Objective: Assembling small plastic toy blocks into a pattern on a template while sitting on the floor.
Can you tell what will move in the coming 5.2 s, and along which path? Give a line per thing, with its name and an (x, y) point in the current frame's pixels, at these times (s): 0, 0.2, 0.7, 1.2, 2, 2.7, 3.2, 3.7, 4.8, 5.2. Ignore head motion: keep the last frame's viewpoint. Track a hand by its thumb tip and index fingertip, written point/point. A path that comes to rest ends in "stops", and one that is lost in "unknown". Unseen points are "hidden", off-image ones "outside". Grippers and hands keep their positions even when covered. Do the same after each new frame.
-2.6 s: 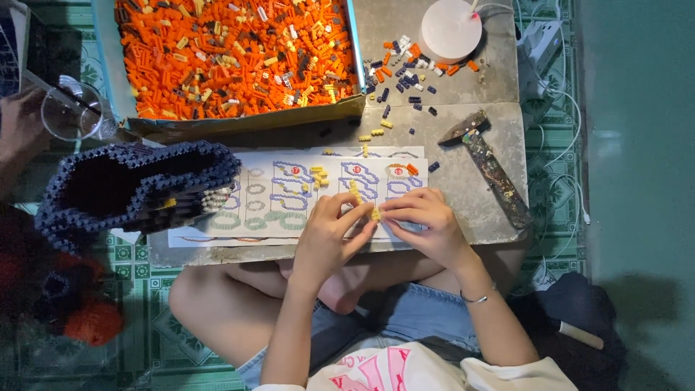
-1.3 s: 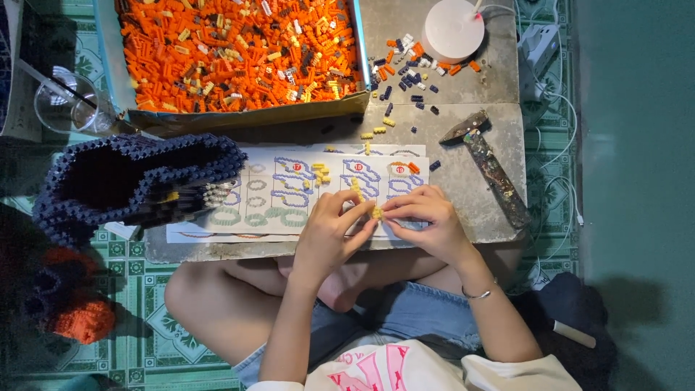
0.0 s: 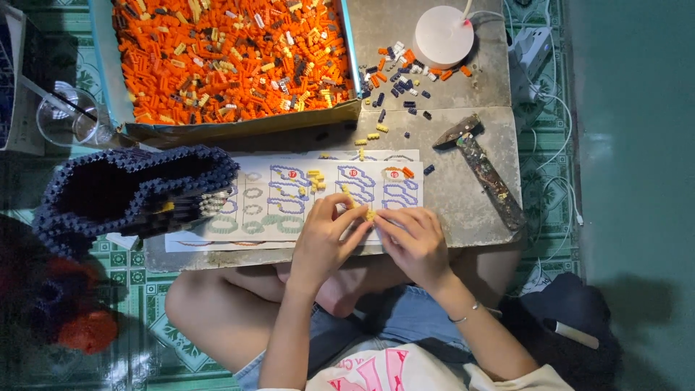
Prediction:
small navy block: (428, 169) (428, 169) (428, 169) (428, 169) (428, 169) (438, 192) (432, 202) (409, 203) (406, 217) (403, 223)
right hand: (382, 225)/(375, 222) (381, 223)/(383, 210) (386, 214)/(386, 210) (431, 214)/(424, 199) (449, 196)/(450, 183) (443, 196)/(441, 191) (433, 206)/(429, 195) (408, 210)/(403, 195) (410, 226)/(406, 225) (406, 225)/(403, 222)

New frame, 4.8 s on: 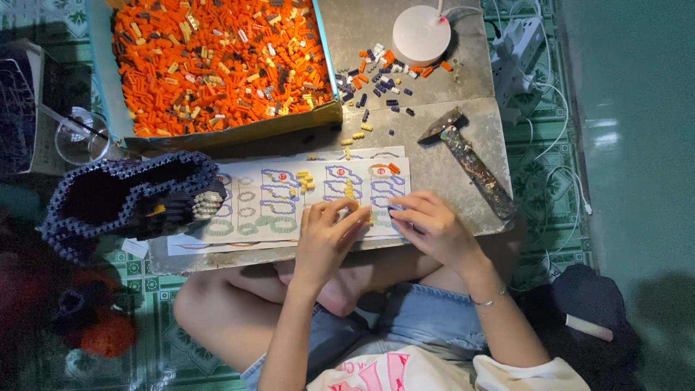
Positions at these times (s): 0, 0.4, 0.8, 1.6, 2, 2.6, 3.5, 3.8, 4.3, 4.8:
small navy block: (392, 207) (389, 214) (379, 209) (388, 124) (390, 139) (373, 215) stops
right hand: (394, 216)/(389, 215) (392, 216)/(388, 213) (386, 216)/(382, 215) (388, 138)/(393, 118) (394, 152)/(386, 130) (380, 221)/(377, 218) stops

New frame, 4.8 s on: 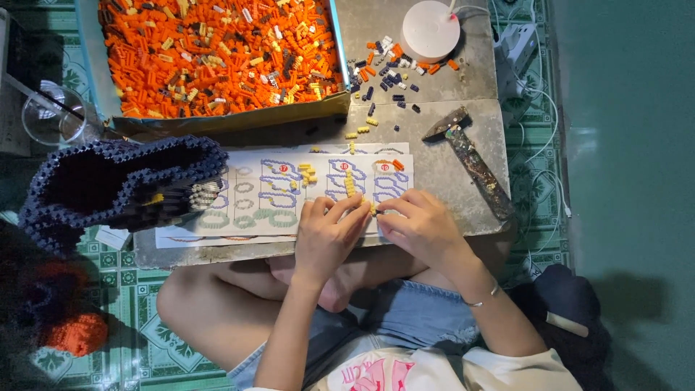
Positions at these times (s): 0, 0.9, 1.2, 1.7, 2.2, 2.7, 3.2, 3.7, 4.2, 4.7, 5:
curved strip of yellow blocks: (355, 194) (353, 210) (354, 209) (357, 208) (360, 206) hidden hidden hidden hidden hidden hidden
small navy block: (377, 212) (379, 209) (376, 202) stops
small navy block: (399, 98) (399, 98) (399, 98) (399, 98) (400, 132) (402, 167) (403, 203) (395, 203) (377, 201) stops
right hand: (384, 219)/(383, 222) (401, 219)/(393, 202) (461, 147)/(448, 134) (420, 110)/(414, 102) (391, 117)/(395, 118) (404, 210)/(398, 205) (403, 207)/(404, 195) (401, 207)/(398, 205) (382, 207)/(380, 207) stops

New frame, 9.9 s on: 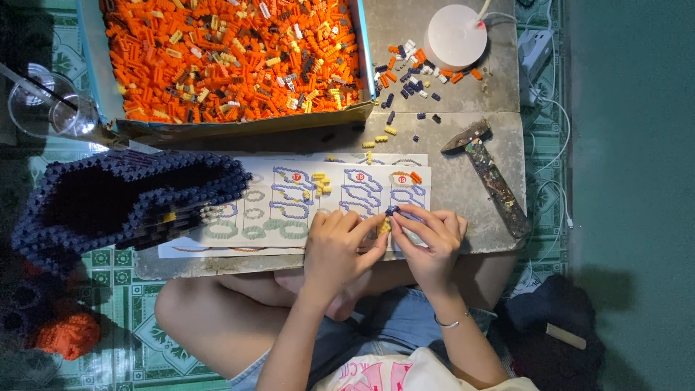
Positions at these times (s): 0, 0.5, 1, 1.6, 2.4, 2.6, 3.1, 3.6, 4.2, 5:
small navy block: (395, 210) (395, 210) (394, 209) hidden hidden (392, 212) (392, 213) (390, 212) (398, 211) (407, 222)
left hand: (387, 235)/(382, 220) (387, 238)/(382, 221) (388, 238)/(381, 221) (384, 241)/(379, 224) (387, 238)/(384, 222) (387, 237)/(385, 223) (388, 238)/(385, 222) (387, 238)/(386, 222) (403, 247)/(387, 216) (392, 231)/(391, 216)
right hand: (392, 220)/(394, 218) (392, 220)/(393, 217) (390, 219)/(393, 220) (385, 216)/(391, 216) (398, 219)/(392, 217) (400, 221)/(395, 219) (398, 223)/(394, 219) (397, 224)/(391, 218) (415, 225)/(399, 209) (433, 220)/(425, 200)

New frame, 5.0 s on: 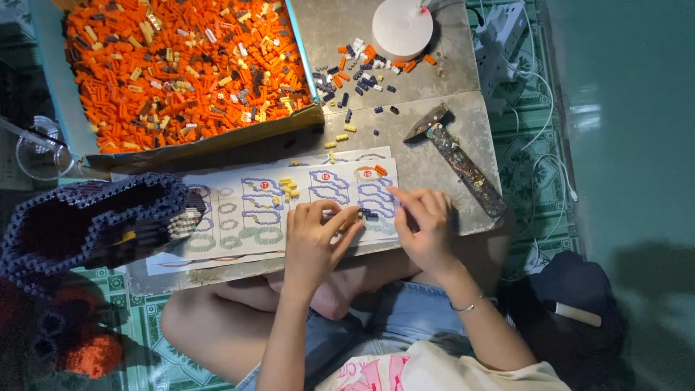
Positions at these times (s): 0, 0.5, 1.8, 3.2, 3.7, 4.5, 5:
right hand: (399, 210)/(388, 192) (390, 218)/(374, 190) (395, 217)/(383, 193) (389, 208)/(385, 205) (376, 215)/(375, 214) (372, 214)/(373, 214) (368, 217)/(371, 217)

